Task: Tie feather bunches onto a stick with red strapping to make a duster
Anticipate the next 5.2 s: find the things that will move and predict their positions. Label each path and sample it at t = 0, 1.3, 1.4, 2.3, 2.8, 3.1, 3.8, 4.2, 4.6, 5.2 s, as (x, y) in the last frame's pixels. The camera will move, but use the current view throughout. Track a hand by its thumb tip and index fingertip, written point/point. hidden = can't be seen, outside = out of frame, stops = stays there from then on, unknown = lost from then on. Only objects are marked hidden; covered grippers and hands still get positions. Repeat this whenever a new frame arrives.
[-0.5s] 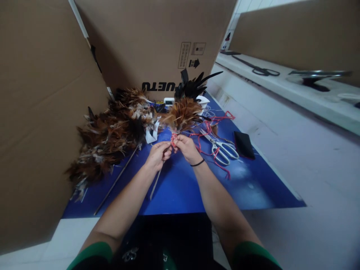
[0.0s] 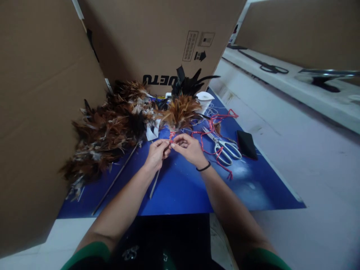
feather duster with red binding: (178, 119) (182, 118) (182, 118) (190, 121) (193, 121) (193, 121) (193, 121) (192, 121) (189, 120) (185, 120)
left hand: (173, 141)/(170, 144) (177, 144)/(172, 142) (178, 143)/(172, 143) (178, 149)/(178, 149) (176, 148)/(178, 148) (175, 148)/(176, 147) stops
right hand: (171, 145)/(173, 142) (179, 146)/(182, 142) (179, 146)/(181, 142) (181, 145)/(181, 139) (181, 145)/(183, 139) (181, 147)/(179, 141) (181, 148)/(184, 143) (180, 148)/(185, 143) (182, 147)/(177, 147) (180, 149)/(176, 148)

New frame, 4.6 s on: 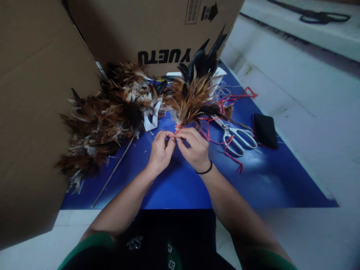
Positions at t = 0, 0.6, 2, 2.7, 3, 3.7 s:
feather duster with red binding: (188, 104) (184, 106) (209, 110) (175, 87) (168, 75) (145, 85)
left hand: (173, 138)/(175, 139) (174, 136)/(175, 138) (186, 139)/(189, 140) (174, 128)/(170, 126) (169, 119)/(166, 119) (149, 108)/(150, 111)

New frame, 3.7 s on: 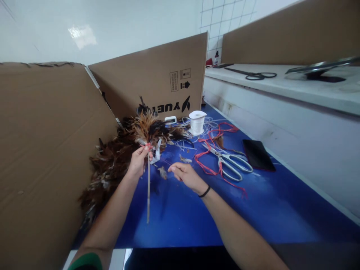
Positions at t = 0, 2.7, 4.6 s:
feather duster with red binding: (147, 133) (133, 111) hidden
long red strapping: (209, 143) (209, 143) (219, 141)
left hand: (151, 147)/(152, 149) (144, 107)/(146, 108) (197, 165)/(196, 166)
right hand: (171, 168)/(170, 173) (170, 176)/(167, 175) (196, 171)/(189, 170)

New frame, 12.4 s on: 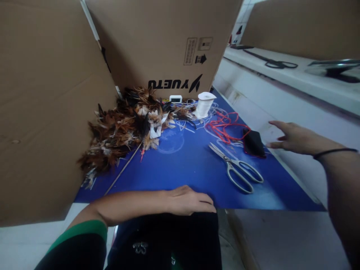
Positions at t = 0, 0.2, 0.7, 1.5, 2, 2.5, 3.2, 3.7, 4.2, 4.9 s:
brown feather bunch: hidden hidden hidden (121, 126) (139, 120) (159, 121) (172, 142) (168, 145) (140, 131) (143, 142)
black feather bunch: (142, 125) (142, 125) (142, 125) (142, 125) (142, 125) (142, 125) (142, 123) (126, 106) (102, 91) (133, 118)
feather scrap with red tie: (143, 150) (143, 150) (143, 150) (154, 152) (161, 153) (161, 153) (161, 153) (161, 153) (161, 153) hidden
left hand: (197, 208)/(214, 212) (180, 185)/(190, 185) (178, 185)/(186, 185) stops
right hand: (257, 132)/(265, 124) (260, 106)/(266, 106) (144, 150)/(150, 152) (124, 136)/(115, 133) (134, 122)/(136, 123) (151, 122)/(155, 120) (168, 140)/(171, 141) (167, 142)/(170, 143) (141, 131)/(142, 123) (156, 155)/(150, 147)

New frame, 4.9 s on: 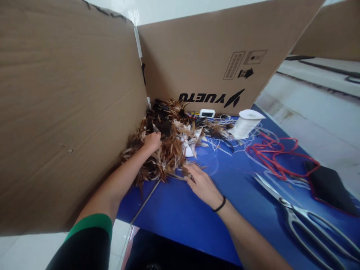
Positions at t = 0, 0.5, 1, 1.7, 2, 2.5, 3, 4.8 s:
bare wooden stick: (146, 201) (146, 201) (146, 201) (146, 201) (146, 201) (146, 201) (138, 187) hidden
black feather bunch: (161, 129) (154, 127) (159, 123) (167, 114) (199, 130) (213, 153) stops
left hand: (162, 141)/(159, 137) (149, 121)/(146, 120) unknown
right hand: (187, 176)/(181, 166) (187, 175)/(181, 168) (188, 174)/(182, 169) (188, 174)/(184, 173) (188, 173)/(185, 173) (190, 172)/(187, 171) (198, 168)/(194, 169) (198, 163)/(197, 161)

